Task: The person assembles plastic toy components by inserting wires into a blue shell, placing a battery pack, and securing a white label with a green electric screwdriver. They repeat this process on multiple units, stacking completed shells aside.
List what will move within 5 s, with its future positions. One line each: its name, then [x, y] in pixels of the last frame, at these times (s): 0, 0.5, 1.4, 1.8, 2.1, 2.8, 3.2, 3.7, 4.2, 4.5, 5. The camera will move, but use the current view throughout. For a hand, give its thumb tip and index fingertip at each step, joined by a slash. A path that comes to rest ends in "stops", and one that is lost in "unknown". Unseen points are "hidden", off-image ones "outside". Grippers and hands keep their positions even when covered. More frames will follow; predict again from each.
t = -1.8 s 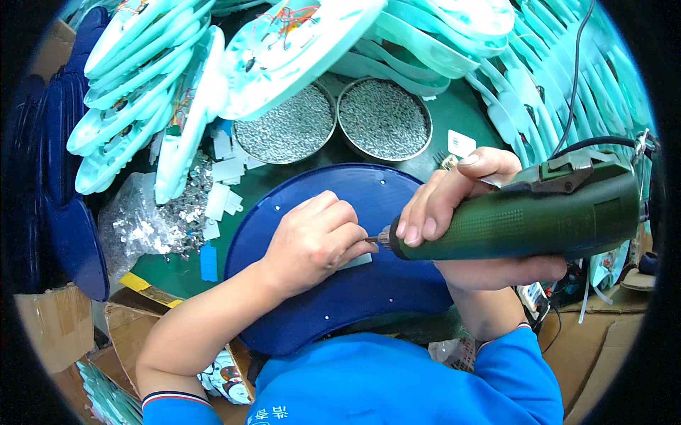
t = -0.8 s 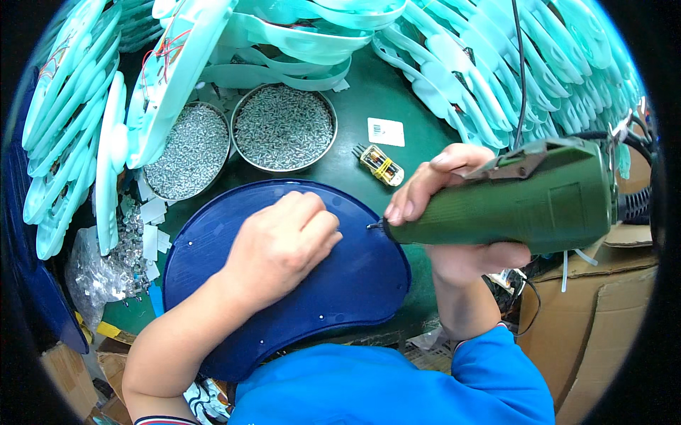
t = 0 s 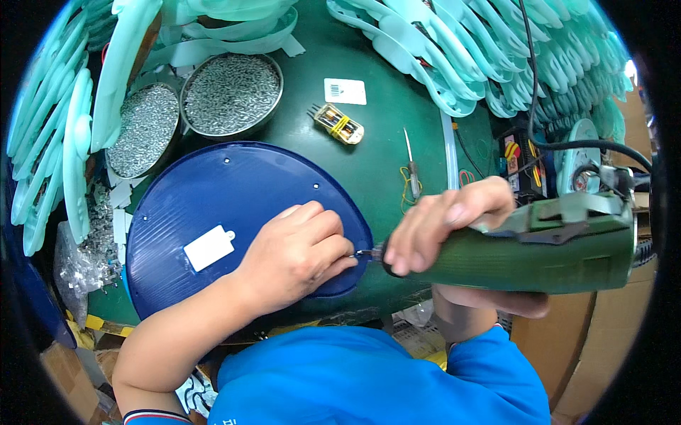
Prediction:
green electric screwdriver: [516, 250] [493, 232] hidden hidden [38, 316] hidden [94, 398] [341, 359] [491, 143] [469, 112] [423, 117]
blue toy shell with white battery cover: [245, 234] [245, 234] [245, 234] [245, 234] [245, 234] [245, 234] [245, 234] [245, 234] [244, 223] [196, 251] [143, 418]
left hand: [342, 264]/[342, 253] [320, 248]/[313, 240] [138, 173]/[131, 173] [157, 300]/[145, 297] [158, 298]/[147, 296] [183, 340]/[173, 337] [189, 341]/[181, 340] [130, 249]/[124, 243] [160, 262]/[154, 266] [119, 307]/[122, 300] outside/[106, 412]
right hand: [540, 311]/[460, 172] [530, 292]/[437, 134] [86, 334]/[57, 161] [72, 374]/[54, 243] [105, 374]/[65, 271] unknown

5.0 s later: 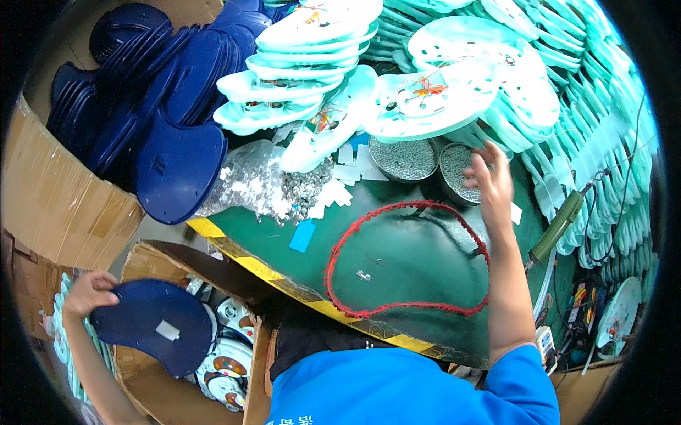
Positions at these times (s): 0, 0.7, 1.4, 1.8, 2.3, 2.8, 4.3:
blue toy shell with white battery cover: [154, 324] [203, 372] stops
blue plastic back shell: [179, 168] [182, 164] [140, 162] [157, 148] [183, 97] [196, 86] [164, 171]
teal shell with wiring: [431, 98] [527, 95] [575, 94] [556, 158] [486, 66] [506, 59] [426, 259]
teal shell with wiring: hidden hidden hidden outside outside outside [511, 89]
left hand: [116, 305]/[113, 283] [189, 225]/[165, 169] [57, 265]/[55, 239] [70, 268]/[63, 234] [77, 255]/[81, 188] [139, 200]/[148, 178] [128, 311]/[127, 218]
right hand: [474, 157]/[483, 142] [609, 135]/[597, 123] unknown

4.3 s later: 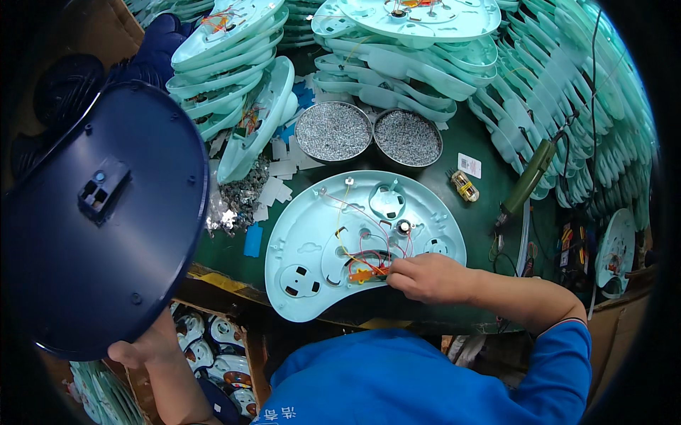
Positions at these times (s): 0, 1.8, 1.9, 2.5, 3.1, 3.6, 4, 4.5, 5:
blue plastic back shell: [106, 218] [275, 235] [275, 235] [277, 235] [274, 235] [295, 227] [392, 183] [355, 211] [345, 214]
left hand: [108, 347]/[93, 267] [236, 276]/[277, 239] [237, 272]/[275, 237] [236, 279]/[268, 232] [235, 275]/[267, 231] [307, 294]/[293, 226] [254, 234]/[252, 228] [259, 220]/[255, 217] [318, 217]/[300, 194]
right hand: [403, 291]/[397, 282] [321, 264]/[322, 251] [321, 264]/[323, 250] [322, 249]/[315, 241] [317, 265]/[318, 252] [344, 296]/[340, 232] [484, 178]/[406, 164] [438, 182]/[368, 189] [413, 193]/[346, 214]

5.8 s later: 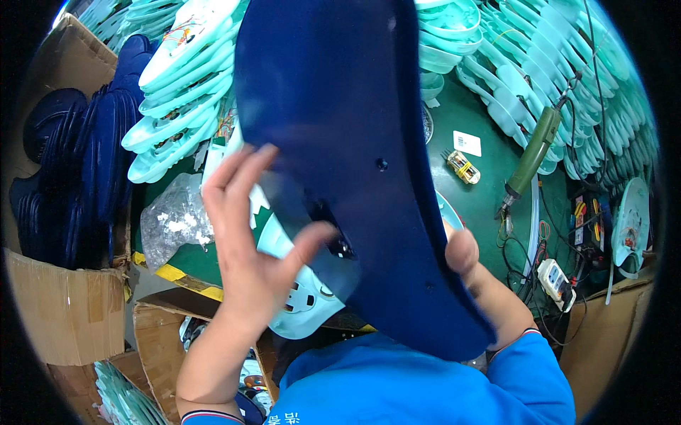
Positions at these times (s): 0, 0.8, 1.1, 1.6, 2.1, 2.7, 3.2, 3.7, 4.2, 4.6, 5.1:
blue plastic back shell: [346, 186] [369, 180] [365, 187] [346, 199] [346, 199] [346, 199] [346, 199] [351, 201] [374, 242] [376, 237] [372, 230]
teal shell with wiring: [309, 282] [392, 261] [382, 270] [382, 270] [382, 270] [382, 270] [382, 270] [382, 270] hidden hidden hidden
yellow battery pack: [463, 167] [463, 167] [462, 167] [411, 160] [353, 183] [349, 184] [437, 131] [452, 152] [465, 171] stops
left hand: [341, 254]/[277, 156] [344, 261]/[363, 206] [341, 266]/[359, 224] [384, 307]/[392, 291] [357, 297]/[377, 295] [360, 298]/[379, 298] [402, 321]/[411, 293] [260, 237]/[234, 215] [286, 244]/[265, 240] [293, 226]/[271, 223] [308, 199]/[287, 210]
right hand: [471, 260]/[347, 182] [432, 295]/[441, 291] [468, 185]/[479, 175] [403, 175]/[399, 146] [357, 194]/[346, 170] [354, 196]/[343, 171] [423, 143]/[434, 123] [436, 159]/[438, 148] [453, 227]/[474, 199] [430, 213]/[459, 188] [418, 194]/[452, 183]

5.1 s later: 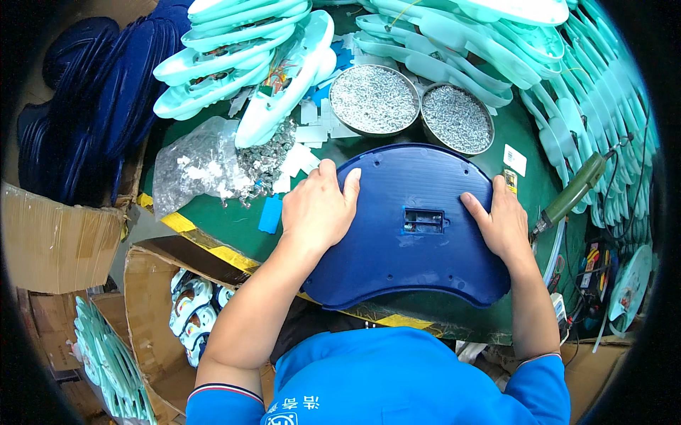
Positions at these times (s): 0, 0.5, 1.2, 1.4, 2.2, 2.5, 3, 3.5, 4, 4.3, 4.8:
green electric screwdriver: [575, 189] [575, 189] [575, 189] [575, 189] [575, 189] [572, 193] [611, 219] [582, 255] [580, 290] [578, 303] [563, 288]
left hand: [354, 174]/[326, 180] [298, 169]/[282, 165] [404, 245]/[405, 186] [409, 243]/[416, 187] [440, 182]/[443, 175] [452, 135]/[454, 133] [456, 150]/[455, 145] [437, 256]/[434, 249] [432, 268]/[430, 261] [435, 278]/[433, 270] [425, 279]/[426, 268]
right hand: [463, 196]/[493, 194] [469, 202]/[490, 173] [442, 220]/[439, 220] [427, 211]/[424, 211] [491, 225]/[505, 196] [578, 200]/[586, 196] [619, 230]/[598, 181] [602, 320]/[556, 177] [586, 351]/[535, 202] [575, 355]/[522, 215] [555, 332]/[488, 209]

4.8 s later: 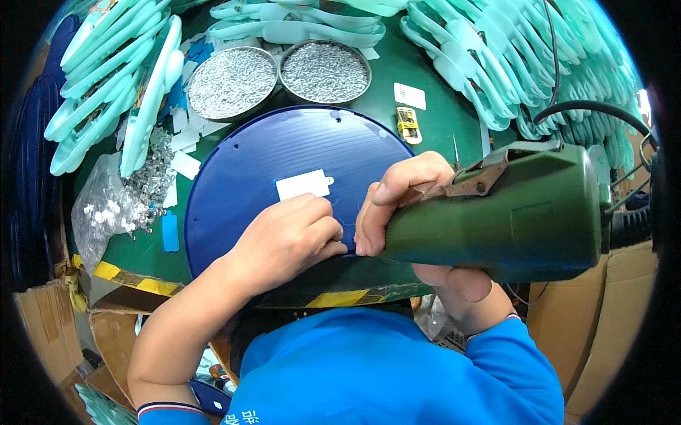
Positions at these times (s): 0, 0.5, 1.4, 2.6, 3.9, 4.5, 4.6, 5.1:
green electric screwdriver: [490, 218] [326, 277] [356, 50] [455, 42] [456, 83] [523, 94] [524, 94] [559, 194]
left hand: [335, 248]/[330, 236] [284, 261]/[276, 249] [292, 191]/[286, 165] [321, 154]/[322, 146] [322, 196]/[316, 186] [389, 177]/[388, 164] [389, 178]/[392, 162] [421, 247]/[436, 191]
right hand: [484, 293]/[358, 150] [320, 374]/[249, 182] [510, 156]/[304, 38] [540, 124]/[402, 18] [504, 161]/[354, 77] [547, 146]/[445, 91] [548, 144]/[436, 85] [588, 249]/[522, 147]

